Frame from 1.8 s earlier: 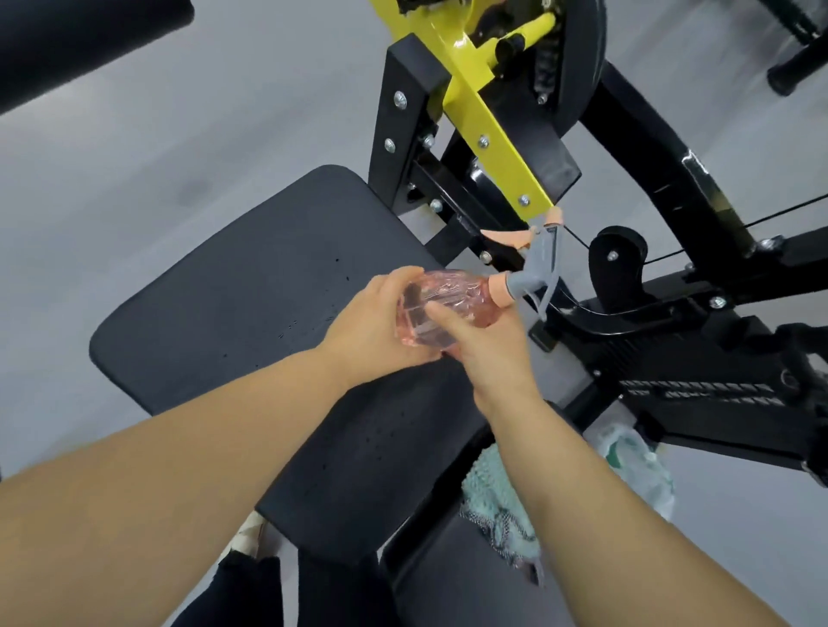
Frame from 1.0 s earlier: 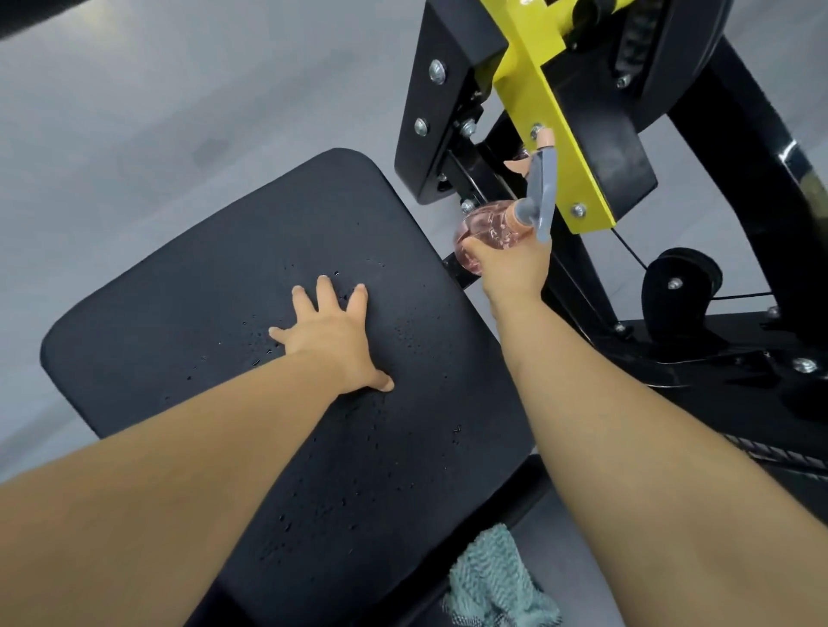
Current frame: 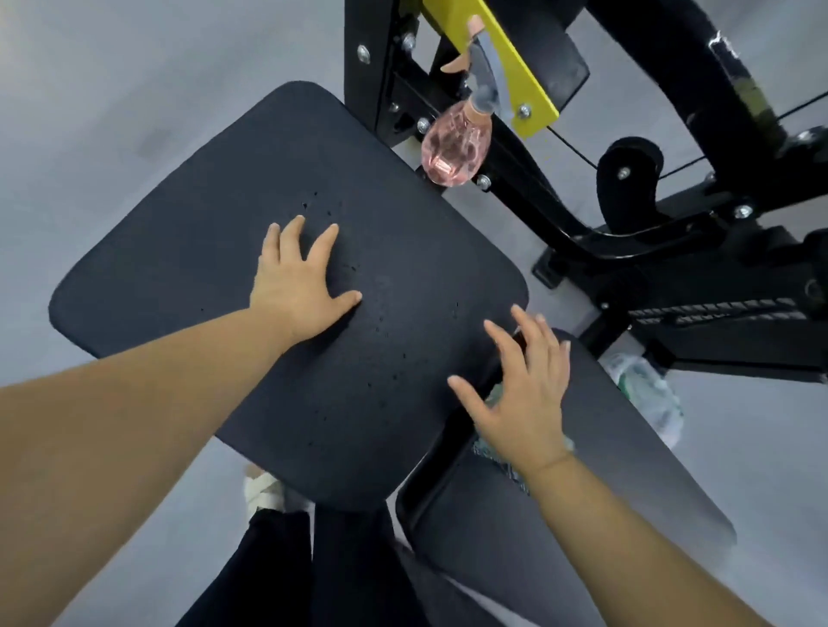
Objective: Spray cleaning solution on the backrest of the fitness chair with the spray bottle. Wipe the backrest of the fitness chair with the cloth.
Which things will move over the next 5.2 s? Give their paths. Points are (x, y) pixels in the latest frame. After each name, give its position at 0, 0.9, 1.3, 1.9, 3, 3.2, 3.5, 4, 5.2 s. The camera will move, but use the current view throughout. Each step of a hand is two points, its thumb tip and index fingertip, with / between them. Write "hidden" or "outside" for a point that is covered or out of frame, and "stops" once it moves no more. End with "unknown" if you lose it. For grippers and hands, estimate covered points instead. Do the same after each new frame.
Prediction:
teal cleaning cloth: (489, 442) (408, 378) (367, 427) (427, 342) (481, 269) (426, 305) (455, 274) (386, 274) (381, 195)
left hand: (359, 287)/(326, 218) (259, 447)/(254, 330) (257, 445)/(253, 332) (258, 448)/(253, 331) (260, 447)/(253, 332) (259, 446)/(252, 330) (262, 445)/(253, 331) (263, 445)/(252, 332) (241, 364)/(191, 263)
right hand: (454, 369)/(485, 321) (393, 410)/(368, 369) (331, 464)/(313, 428) (409, 367)/(399, 330) (458, 288)/(463, 255) (385, 322)/(409, 285) (433, 295)/(429, 261) (375, 303)/(360, 268) (357, 209)/(369, 170)

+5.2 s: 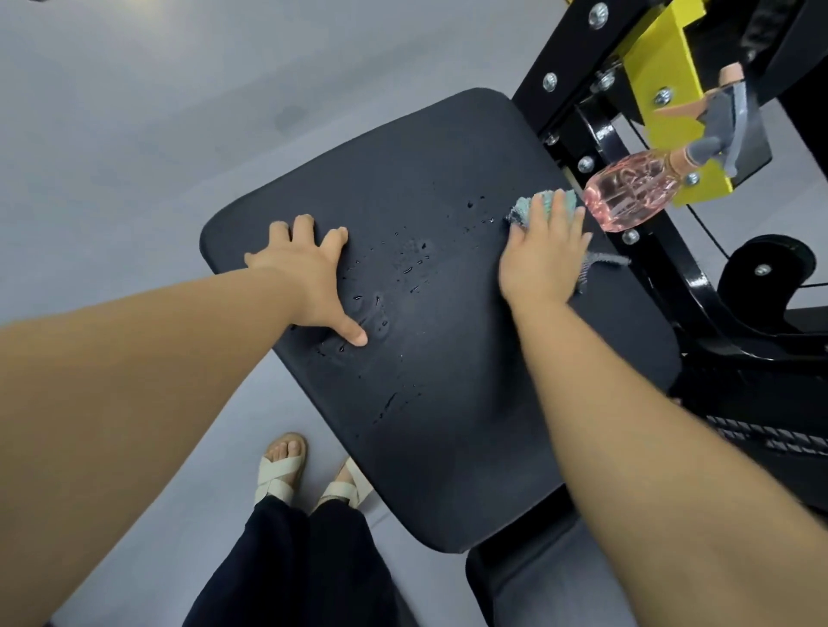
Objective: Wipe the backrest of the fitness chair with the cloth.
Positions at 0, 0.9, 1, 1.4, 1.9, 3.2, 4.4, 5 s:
teal cleaning cloth: (543, 217) (432, 232) (510, 182) (388, 219) (364, 177) (491, 107) (376, 152) (228, 212)
left hand: (366, 344)/(344, 229) (368, 343)/(341, 229) (369, 344)/(343, 229) (370, 340)/(341, 228) (346, 223)/(324, 169) (353, 241)/(328, 159) (236, 323)/(232, 254) (176, 314)/(183, 265)
right hand: (518, 224)/(541, 189) (432, 259)/(414, 225) (501, 206)/(497, 170) (383, 251)/(371, 212) (346, 212)/(349, 166) (471, 121)/(494, 92) (353, 165)/(374, 130) (202, 233)/(204, 200)

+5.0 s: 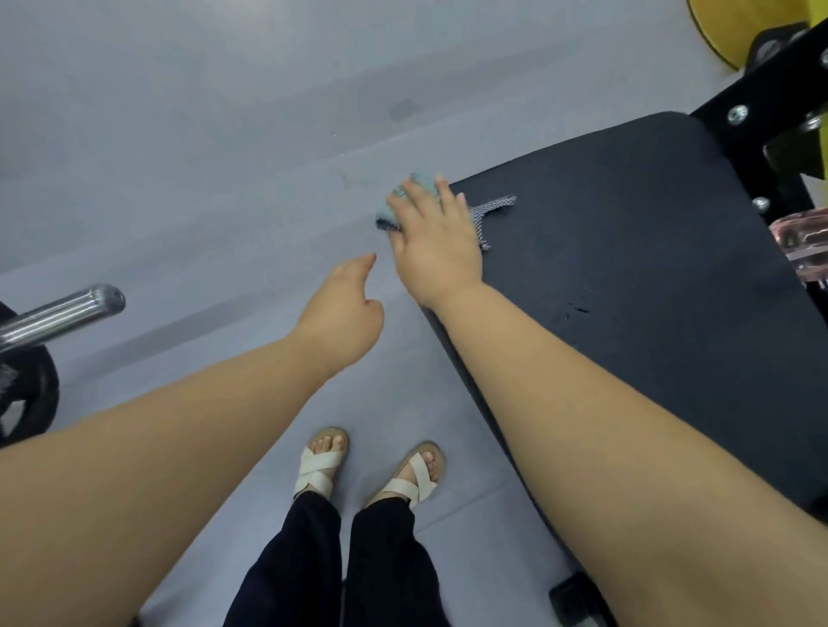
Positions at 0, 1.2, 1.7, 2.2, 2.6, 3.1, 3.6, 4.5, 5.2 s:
teal cleaning cloth: (419, 204) (514, 303) (592, 390) (547, 286) (611, 413) (626, 339) (699, 339) (740, 436) (745, 452)
left hand: (365, 298)/(369, 250) (419, 319)/(425, 257) (454, 336)/(461, 282) (485, 364)/(492, 316) (537, 409)/(544, 330) (537, 407)/(538, 339) (620, 432)/(614, 350) (662, 429)/(659, 359) (631, 428)/(636, 367)
right hand: (394, 222)/(395, 188) (485, 326)/(498, 283) (567, 420)/(576, 367) (515, 305)/(535, 262) (581, 438)/(587, 396) (590, 364)/(608, 318) (666, 355)/(683, 315) (711, 456)/(718, 410) (700, 460)/(724, 425)

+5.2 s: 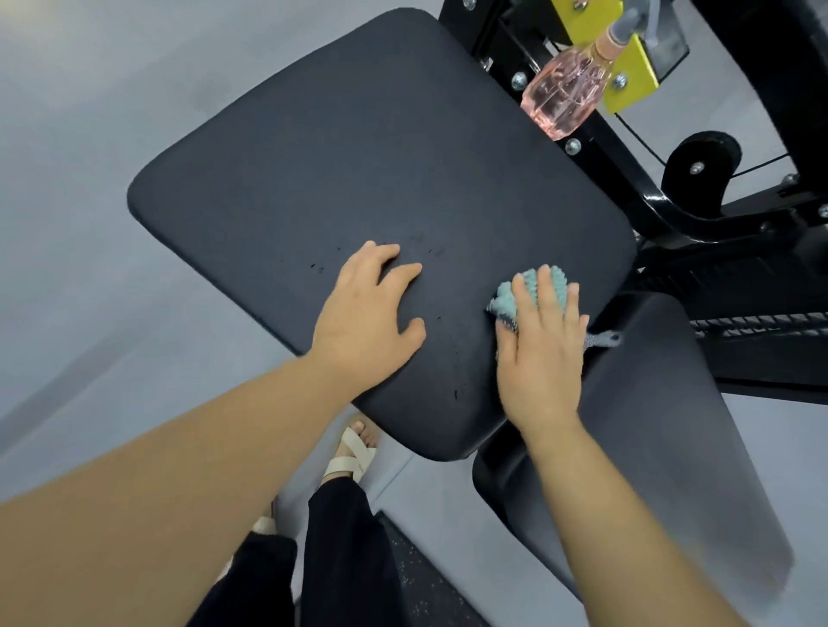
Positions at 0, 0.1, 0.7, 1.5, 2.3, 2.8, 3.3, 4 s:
teal cleaning cloth: (532, 297) (498, 326) (397, 240) (196, 223) (243, 283) (172, 257) (226, 255) (204, 240)
left hand: (420, 313)/(413, 256) (373, 322)/(371, 278) (264, 340)/(265, 292) (157, 302)/(164, 288) (194, 278)/(218, 278) (153, 256)/(149, 244) (149, 209)/(119, 204) (131, 195)/(142, 199)
right hand: (499, 319)/(514, 282) (463, 347)/(480, 311) (366, 255)/(389, 212) (191, 250)/(163, 203) (266, 209)/(266, 176) (236, 219)/(261, 185) (235, 210)/(255, 188) (235, 218)/(250, 190)

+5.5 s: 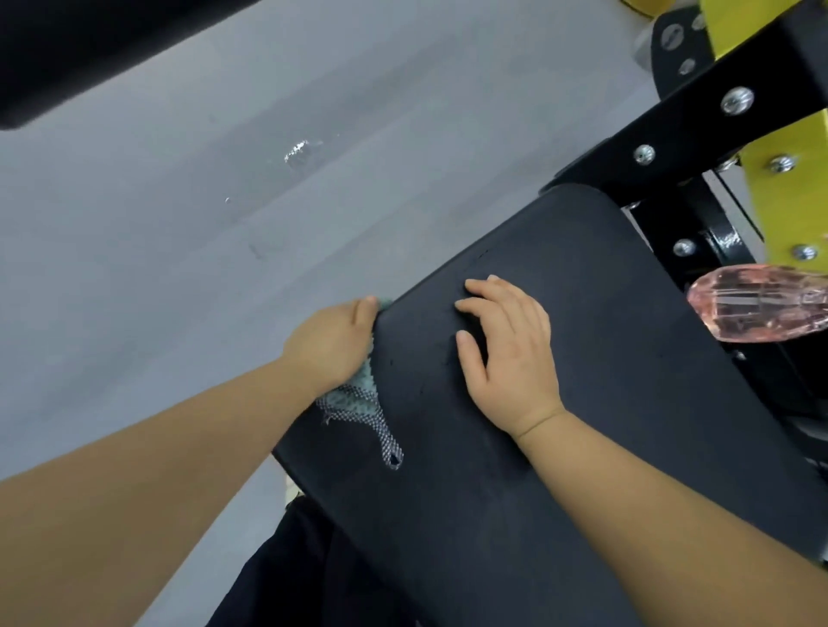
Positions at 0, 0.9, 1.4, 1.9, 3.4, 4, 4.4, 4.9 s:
teal cleaning cloth: (356, 388) (525, 261) (532, 255) (551, 240) (669, 313) (712, 370) (655, 365) (724, 479)
left hand: (369, 294)/(372, 319) (549, 170)/(530, 198) (575, 166)/(551, 189) (648, 192)/(610, 204) (771, 365)/(721, 355) (809, 435)/(766, 414) (757, 363)/(718, 344) outside/(820, 497)
right hand: (462, 326)/(459, 304) (589, 292)/(598, 261) (591, 292)/(599, 260) (628, 290)/(643, 266) (777, 445)/(765, 426) (804, 525)/outside (808, 535)/(795, 509) outside

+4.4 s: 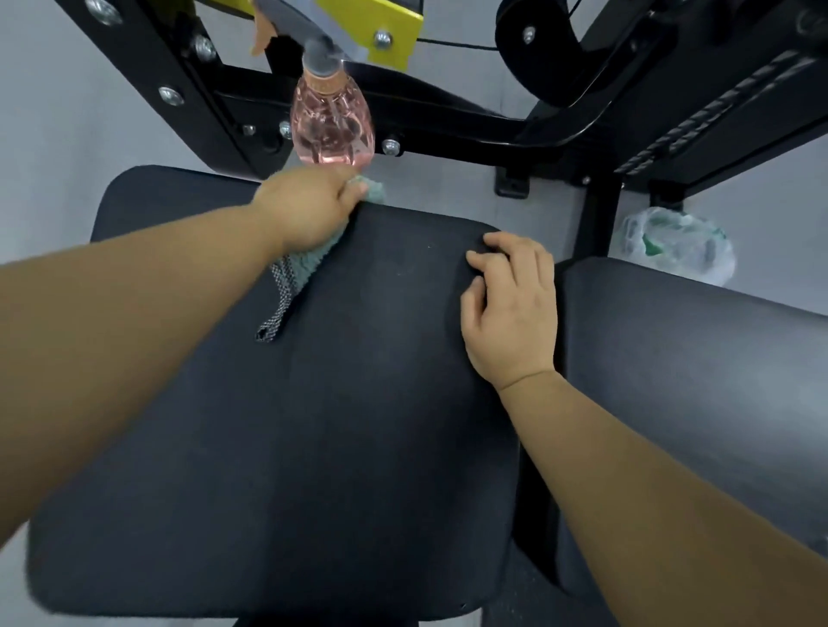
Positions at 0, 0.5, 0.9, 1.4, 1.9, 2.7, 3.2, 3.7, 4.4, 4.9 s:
teal cleaning cloth: (314, 249) (428, 283) (474, 241) (480, 381) (460, 480) (426, 547) outside (396, 595) (387, 453) (283, 457)
left hand: (359, 179)/(351, 184) (510, 210)/(504, 226) (557, 285)/(536, 282) (527, 472)/(501, 455) (536, 534)/(504, 520) (472, 616)/(463, 592) outside (302, 612)/(334, 571) (258, 590)/(193, 535) (255, 605)/(150, 539)
right hand: (485, 273)/(477, 258) (527, 274)/(537, 228) (593, 351)/(584, 324) (596, 358)/(580, 328) (601, 364)/(581, 328) (558, 503)/(554, 453) outside/(435, 600) (422, 563)/(410, 533) (415, 469)/(400, 452) (302, 467)/(282, 453)

